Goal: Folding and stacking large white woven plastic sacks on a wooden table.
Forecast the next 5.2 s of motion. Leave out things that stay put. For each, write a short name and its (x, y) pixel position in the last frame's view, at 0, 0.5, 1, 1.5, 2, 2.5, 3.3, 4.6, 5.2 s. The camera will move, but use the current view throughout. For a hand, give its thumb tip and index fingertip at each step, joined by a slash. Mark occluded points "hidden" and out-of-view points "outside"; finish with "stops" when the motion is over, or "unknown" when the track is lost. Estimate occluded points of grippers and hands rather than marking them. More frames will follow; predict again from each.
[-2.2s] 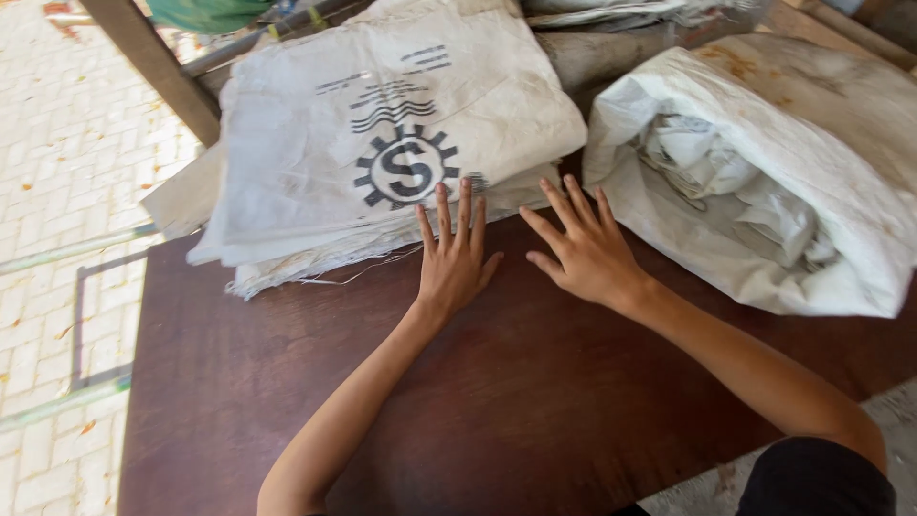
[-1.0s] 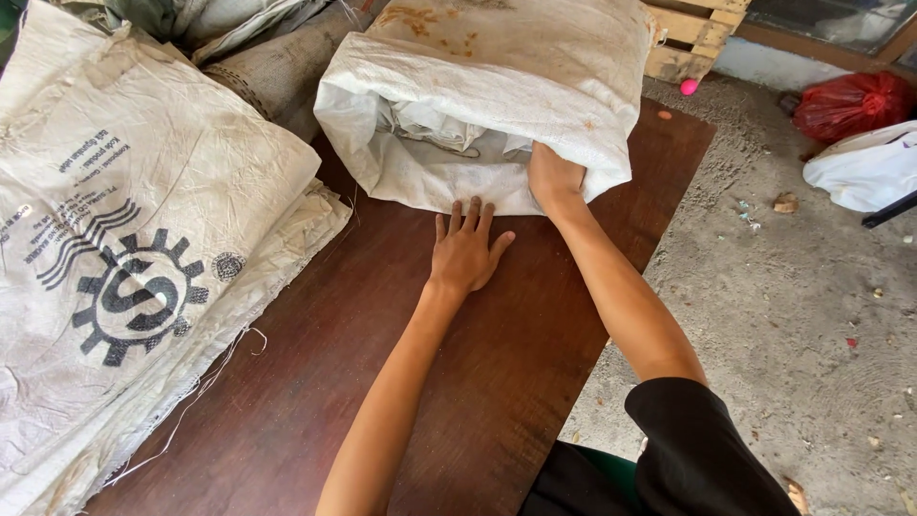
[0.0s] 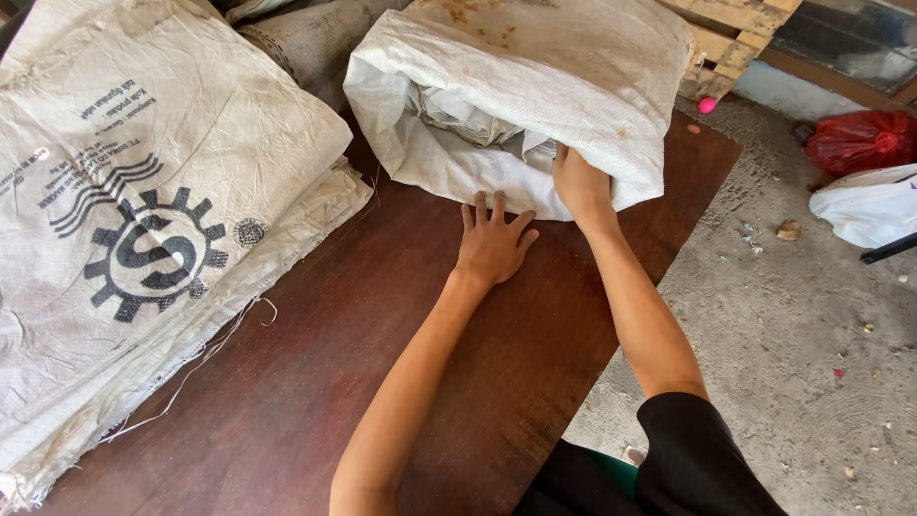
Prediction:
plain white woven sack: (539, 146) (542, 156) (542, 145) (520, 166) (442, 185) (376, 365) (294, 490) outside (320, 514)
left hand: (536, 233)/(531, 210) (536, 224)/(528, 182) (572, 203)/(555, 154) (530, 196)/(498, 125) (424, 252)/(400, 221) (293, 425)/(279, 377) outside outside/(344, 478) outside/(311, 445)
right hand: (559, 140)/(564, 132) (597, 146)/(594, 134) (582, 135)/(579, 127) (522, 190)/(526, 171) (508, 212)/(502, 197) (426, 311)/(393, 268) (354, 394)/(298, 356) (321, 384)/(299, 328) (325, 435)/(284, 432)

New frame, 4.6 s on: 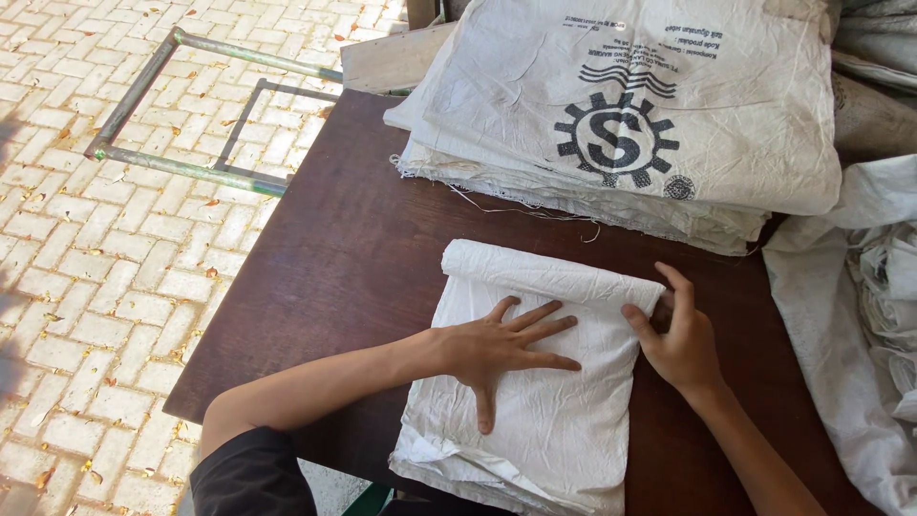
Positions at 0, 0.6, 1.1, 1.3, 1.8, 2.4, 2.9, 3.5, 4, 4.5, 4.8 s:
plain white woven sack: (527, 373) (531, 366) (529, 350) (531, 355) (524, 358) (522, 357) (525, 357) (536, 356) (533, 354) (538, 352) (550, 350)
left hand: (472, 440)/(579, 371) (531, 400)/(571, 331) (537, 340)/(560, 251) (538, 343)/(567, 254) (533, 356)/(565, 254) (526, 304)/(518, 199) (490, 235)/(479, 187) (538, 291)/(565, 275) (537, 318)/(542, 230) (543, 313)/(531, 219) (519, 327)/(533, 261)
right hand: (625, 311)/(659, 269) (591, 337)/(585, 306) (583, 340)/(582, 299) (582, 351)/(572, 297) (551, 342)/(557, 283) (551, 342)/(576, 239) (549, 337)/(575, 234) (560, 293)/(572, 233) (540, 326)/(525, 302) (541, 346)/(530, 300) (592, 348)/(609, 333)

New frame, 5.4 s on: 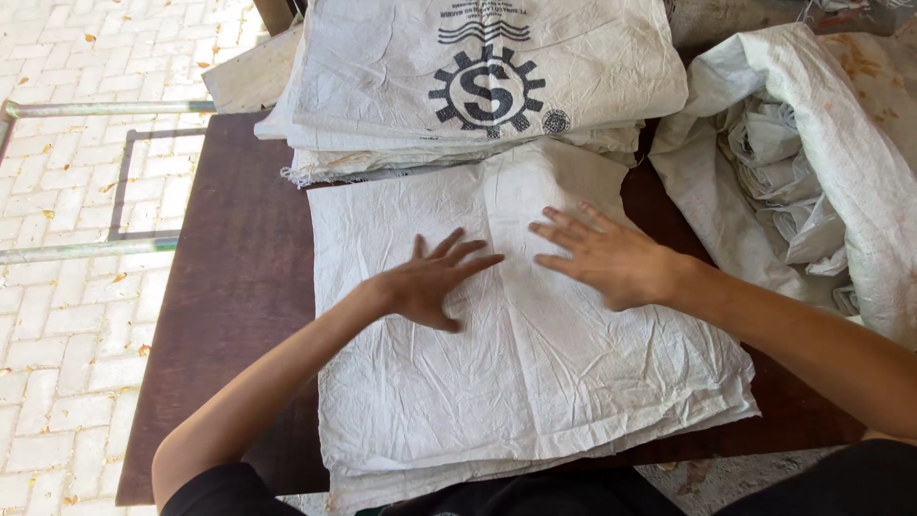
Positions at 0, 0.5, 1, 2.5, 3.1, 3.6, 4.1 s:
plain white woven sack: (513, 315) (508, 315) (511, 311) (496, 324) (498, 329) (502, 300) (493, 43)
left hand: (460, 337)/(501, 257) (495, 332)/(500, 256) (504, 270)/(491, 213) (440, 290)/(455, 208) (441, 290)/(434, 216) (438, 246)/(410, 168) (493, 31)/outside
right hand: (606, 292)/(535, 252) (532, 330)/(515, 265) (521, 273)/(513, 219) (550, 260)/(548, 175) (553, 267)/(544, 231) (601, 210)/(566, 196) outside

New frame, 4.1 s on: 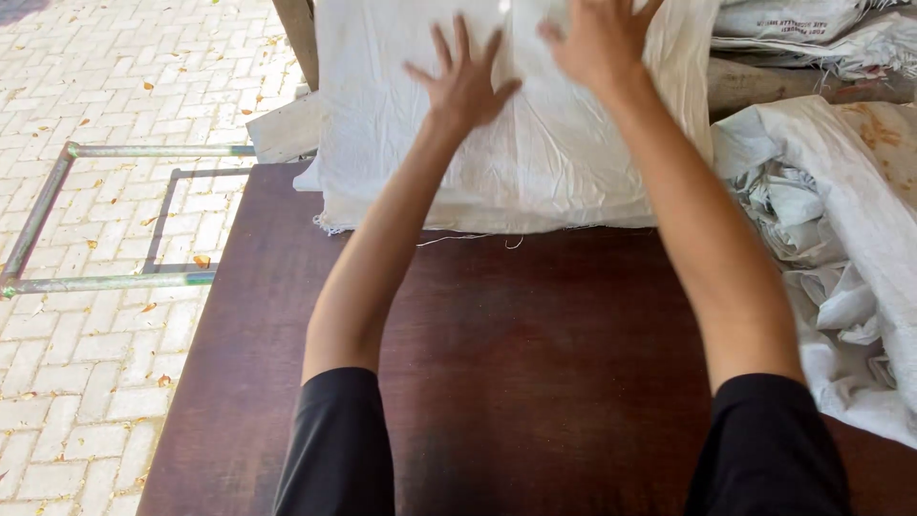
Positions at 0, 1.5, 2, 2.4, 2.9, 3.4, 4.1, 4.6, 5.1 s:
plain white woven sack: (513, 93) (510, 145) (509, 148) (509, 135) (507, 141) (516, 134) (512, 139) (515, 119) (515, 119)
left hand: (514, 82)/(489, 33) (503, 294)/(522, 195) (501, 246)/(512, 167) (513, 218)/(515, 175) (512, 198)/(513, 165) (515, 253)/(523, 187) (516, 249)/(516, 183) (641, 302)/(657, 257) (798, 317)/(836, 280)
right hand: (528, 50)/outside (543, 288)/(525, 190) (547, 243)/(533, 176) (555, 227)/(535, 182) (537, 209)/(530, 169) (528, 249)/(529, 186) (523, 250)/(533, 178) (681, 296)/(709, 250) (843, 305)/(880, 293)

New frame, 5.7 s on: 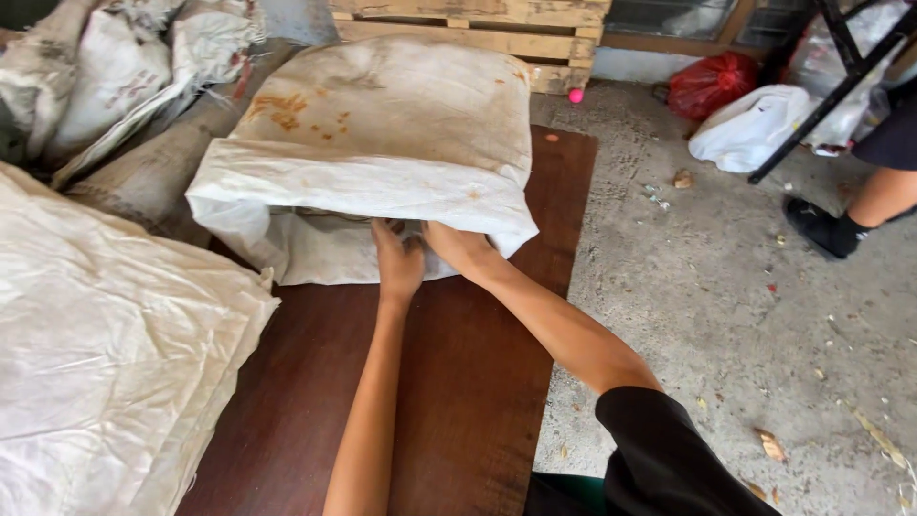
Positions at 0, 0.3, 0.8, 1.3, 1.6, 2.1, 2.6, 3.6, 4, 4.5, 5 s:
plain white woven sack: (100, 344) (100, 344) (100, 344) (100, 344) (100, 344) (100, 344) (100, 344) (100, 344) (100, 344) outside outside
white woven sack with printed logo: hidden hidden hidden (400, 237) (368, 248) (379, 301) outside outside outside stops
left hand: (415, 240)/(384, 206) (414, 223)/(389, 198) (408, 220)/(391, 202) (372, 243)/(365, 230) (347, 268)/(334, 257) (341, 397)/(332, 359) outside outside outside outside outside
right hand: (428, 214)/(425, 200) (440, 217)/(438, 210) (435, 221)/(431, 217) (422, 221)/(422, 198) (403, 245)/(388, 210) (394, 379)/(359, 340) (338, 515)/(257, 484) outside (245, 440)/(188, 430) (135, 328)/(60, 358) (170, 348)/(102, 367)

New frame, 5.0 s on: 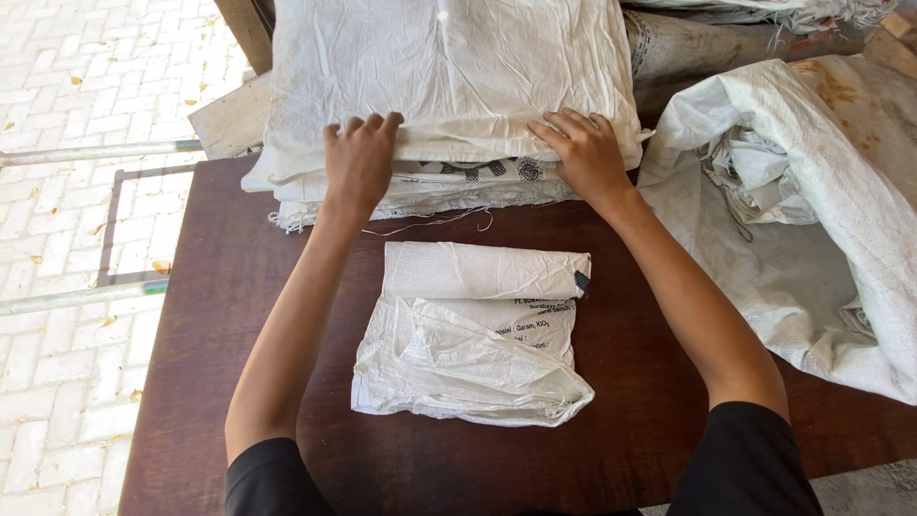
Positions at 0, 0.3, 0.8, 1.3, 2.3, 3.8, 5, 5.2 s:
plain white woven sack: (451, 69) (449, 76) (455, 103) stops
white woven sack with printed logo: (473, 333) (473, 333) (473, 333) (481, 343) (479, 337) (494, 360) (534, 336) (530, 360)
left hand: (377, 159)/(398, 124) (414, 177)/(401, 131) (427, 197)/(421, 148) (488, 399)/(499, 347) (412, 403)/(450, 293) (479, 333)/(488, 273) (515, 409)/(514, 324) (482, 397)/(458, 297)
right hand: (553, 158)/(529, 130) (535, 168)/(529, 128) (511, 231)/(509, 184) (517, 281)/(512, 249) (564, 263)/(545, 237) (550, 299)/(569, 302) (552, 395)/(498, 318) (647, 428)/(534, 367)

